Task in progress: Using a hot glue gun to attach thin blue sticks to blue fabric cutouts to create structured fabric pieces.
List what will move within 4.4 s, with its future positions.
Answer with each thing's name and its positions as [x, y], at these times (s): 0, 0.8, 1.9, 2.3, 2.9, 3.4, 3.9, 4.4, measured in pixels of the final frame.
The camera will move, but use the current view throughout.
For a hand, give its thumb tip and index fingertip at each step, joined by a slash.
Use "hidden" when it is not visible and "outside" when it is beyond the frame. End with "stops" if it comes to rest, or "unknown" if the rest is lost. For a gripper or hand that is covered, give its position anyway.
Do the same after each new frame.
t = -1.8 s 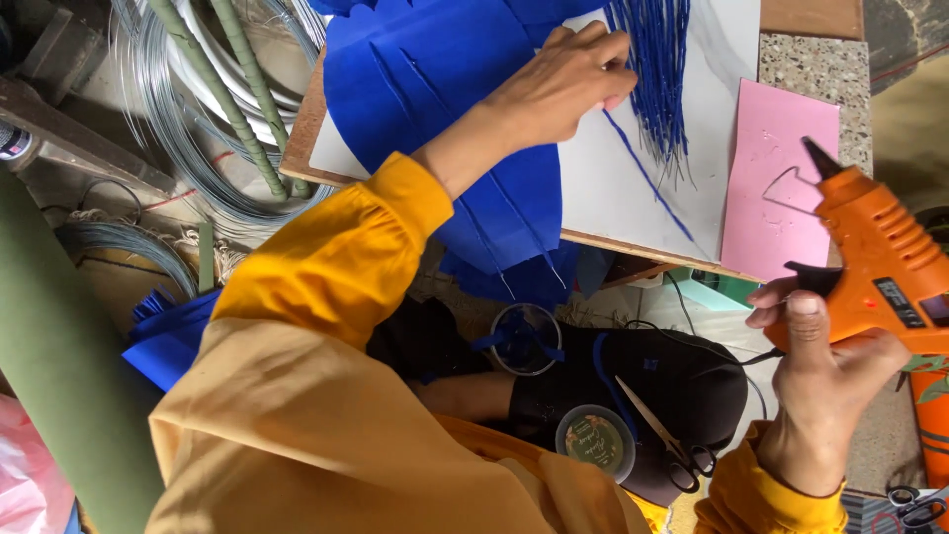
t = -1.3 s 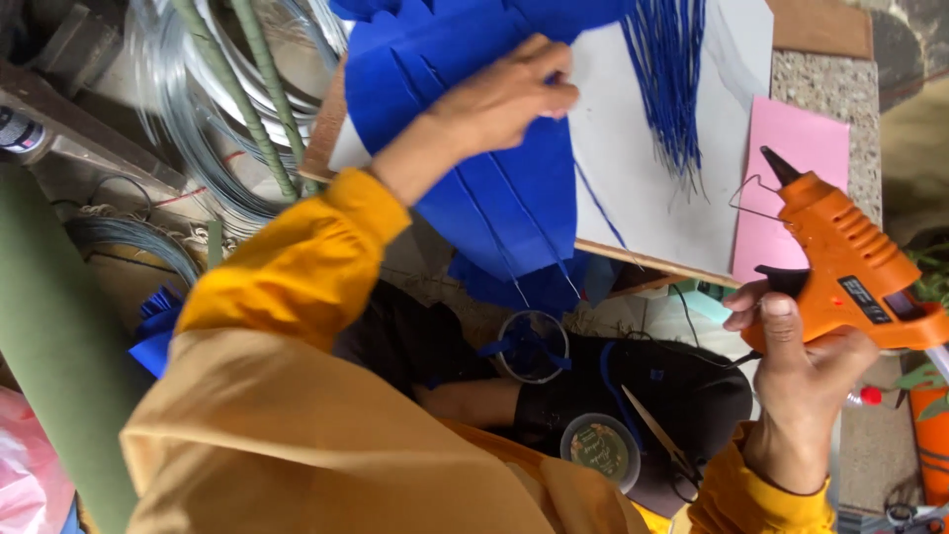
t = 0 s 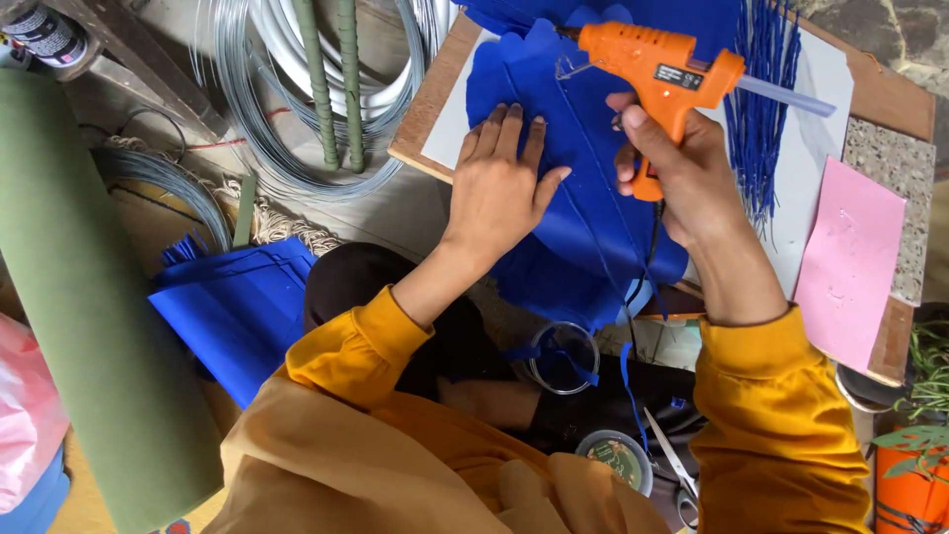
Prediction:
orange hot glue gun: [660, 71] [822, 214] [858, 286] [893, 297] [890, 314] [886, 291] [879, 291] [889, 295]
blue fabric petal cutout: [571, 163] [577, 153] [577, 171] [585, 170] [596, 168] [607, 166] [602, 164] [617, 161]
left hand: [568, 168]/[536, 120] [592, 181]/[592, 132] [616, 49]/outside unknown
right hand: [629, 112]/[612, 107] [783, 252]/[769, 237] [820, 319]/[815, 290] [847, 327]/[837, 297] [846, 344]/[826, 312] [841, 322]/[839, 287] [835, 323]/[835, 288] [842, 328]/[844, 294]

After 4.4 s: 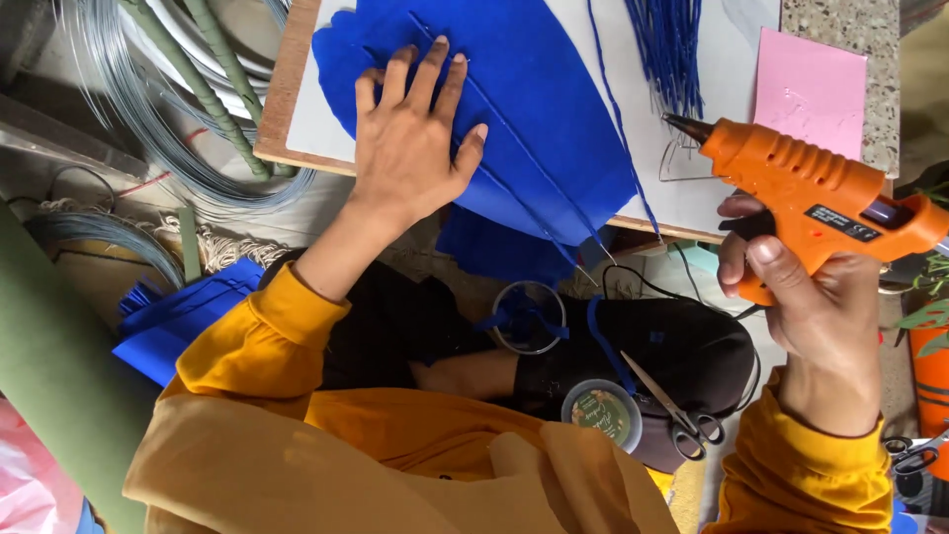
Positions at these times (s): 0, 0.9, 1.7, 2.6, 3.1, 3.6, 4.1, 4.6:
orange hot glue gun: [808, 188] [802, 176] outside outside outside outside stops
blue fabric petal cutout: [497, 104] [495, 95] [475, 101] stops
left hand: [484, 125]/[458, 56] [518, 115]/[451, 65] [499, 112]/[438, 62] [478, 108]/[423, 63] stops
right hand: [761, 238]/[763, 198] [754, 234]/[760, 185] [501, 8]/[499, 14] [447, 39]/[461, 46] [438, 31]/[454, 36] [431, 29]/[456, 32] [430, 27]/[450, 29] [430, 23]/[451, 22]

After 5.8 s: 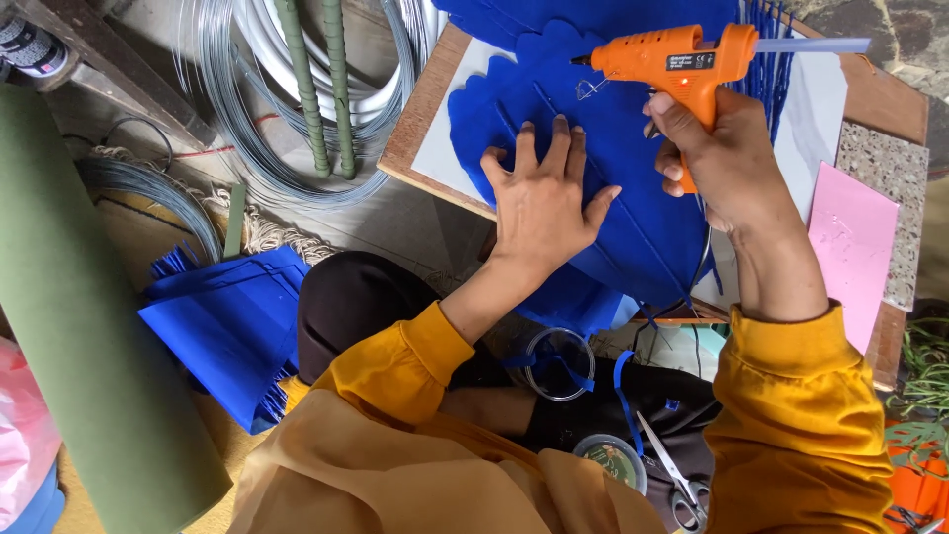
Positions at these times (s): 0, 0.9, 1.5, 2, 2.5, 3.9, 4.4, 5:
orange hot glue gun: [675, 62] [793, 87] [937, 182] [941, 202] outside [905, 264] [897, 262] [897, 262]
blue fabric petal cutout: [596, 166] [596, 166] [585, 172] [589, 169] [604, 165] [617, 177] [606, 181] [591, 176]
left hand: [618, 185]/[573, 126] [616, 182]/[573, 118] [507, 115]/[540, 74] [528, 108]/[537, 85] [524, 119]/[551, 59] [595, 203]/[575, 124] [589, 198]/[574, 137] [594, 196]/[558, 139]
right hand: [651, 97]/[651, 111] [770, 126]/[746, 145] [918, 222]/[868, 228] [926, 245]/[889, 242] [936, 265]/[896, 261] [861, 291]/[927, 281] [728, 352]/[761, 335] [767, 307]/[783, 296]

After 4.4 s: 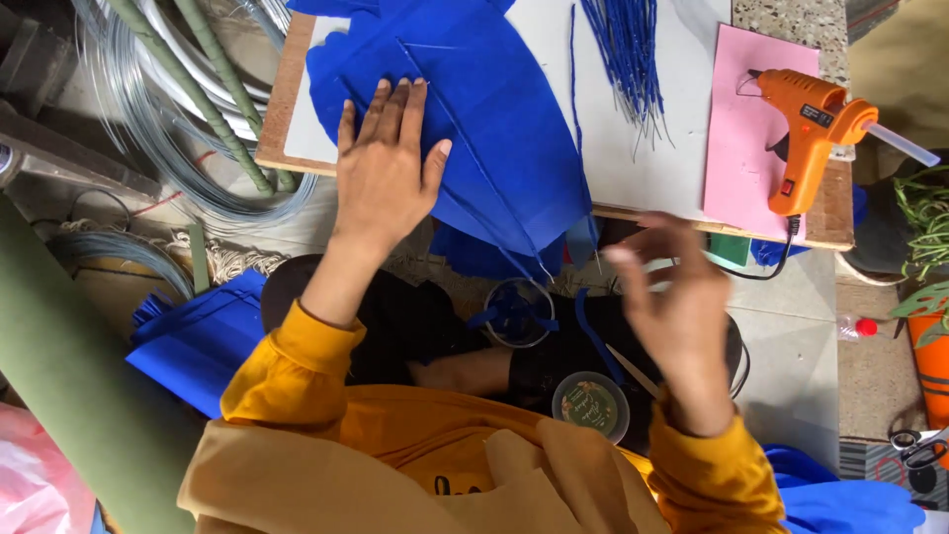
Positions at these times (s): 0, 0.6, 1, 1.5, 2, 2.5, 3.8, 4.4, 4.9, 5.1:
blue fabric petal cutout: [467, 119] [447, 117] [429, 114] [417, 107] [425, 111] [425, 111] [425, 111] [425, 111] [439, 118] [446, 108]
thin blue stick: [445, 190] [445, 190] [445, 190] [445, 190] [420, 165] [573, 80] [581, 97] stops
thin blue stick: [472, 151] [472, 151] [472, 151] [472, 151] [472, 151] [472, 151] [469, 124] [473, 125] [477, 129] [479, 141]
left hand: [447, 140]/[417, 84] [447, 135]/[397, 90] [427, 128]/[366, 90] [416, 123]/[357, 88] [391, 120]/[339, 77] [371, 129]/[356, 93] [388, 127]/[378, 68] [397, 116]/[386, 72] [433, 89]/[366, 58] [436, 93]/[370, 61]
right hand: [617, 251]/[646, 225] [658, 197]/[665, 181] [545, 189]/[543, 177] [565, 172]/[557, 158] [495, 182]/[501, 189] [625, 123]/[627, 119] [591, 190]/[589, 173] [600, 193]/[562, 161] [616, 208]/[557, 166] [689, 207]/[675, 204]

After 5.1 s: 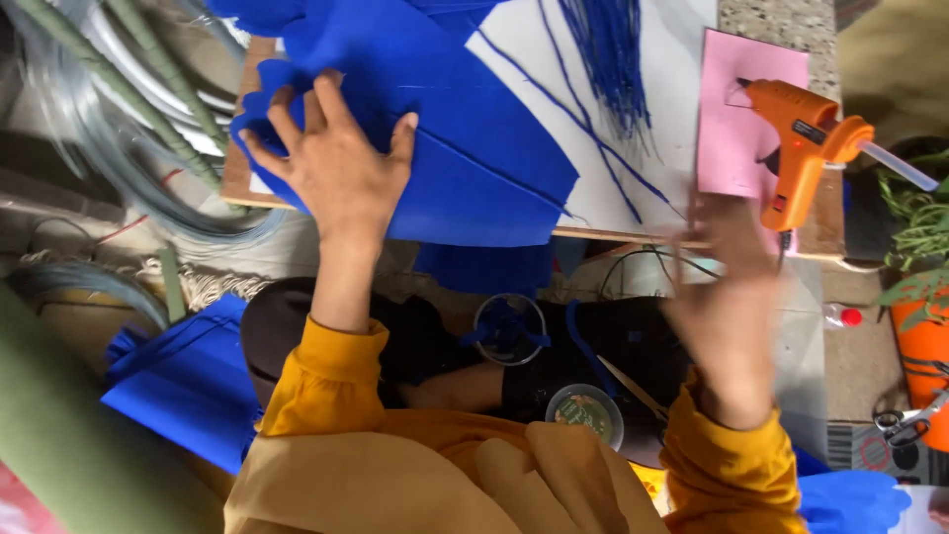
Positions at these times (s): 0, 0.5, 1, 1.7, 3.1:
orange hot glue gun: [801, 128] [798, 122] [831, 220] [486, 54] [413, 77]
blue fabric petal cutout: [423, 133] [417, 133] [418, 159] [386, 158] [363, 164]
thin blue stick: [467, 157] [467, 157] [467, 157] [429, 169] [416, 181]
left hand: [411, 117]/[336, 86] [408, 108]/[332, 86] [410, 134]/[338, 87] [476, 225]/[483, 224] [434, 239]/[442, 219]
right hand: [684, 234]/[670, 232] [765, 163]/[804, 168] [848, 158]/[829, 178] [470, 116]/[460, 101] [410, 114]/[418, 111]

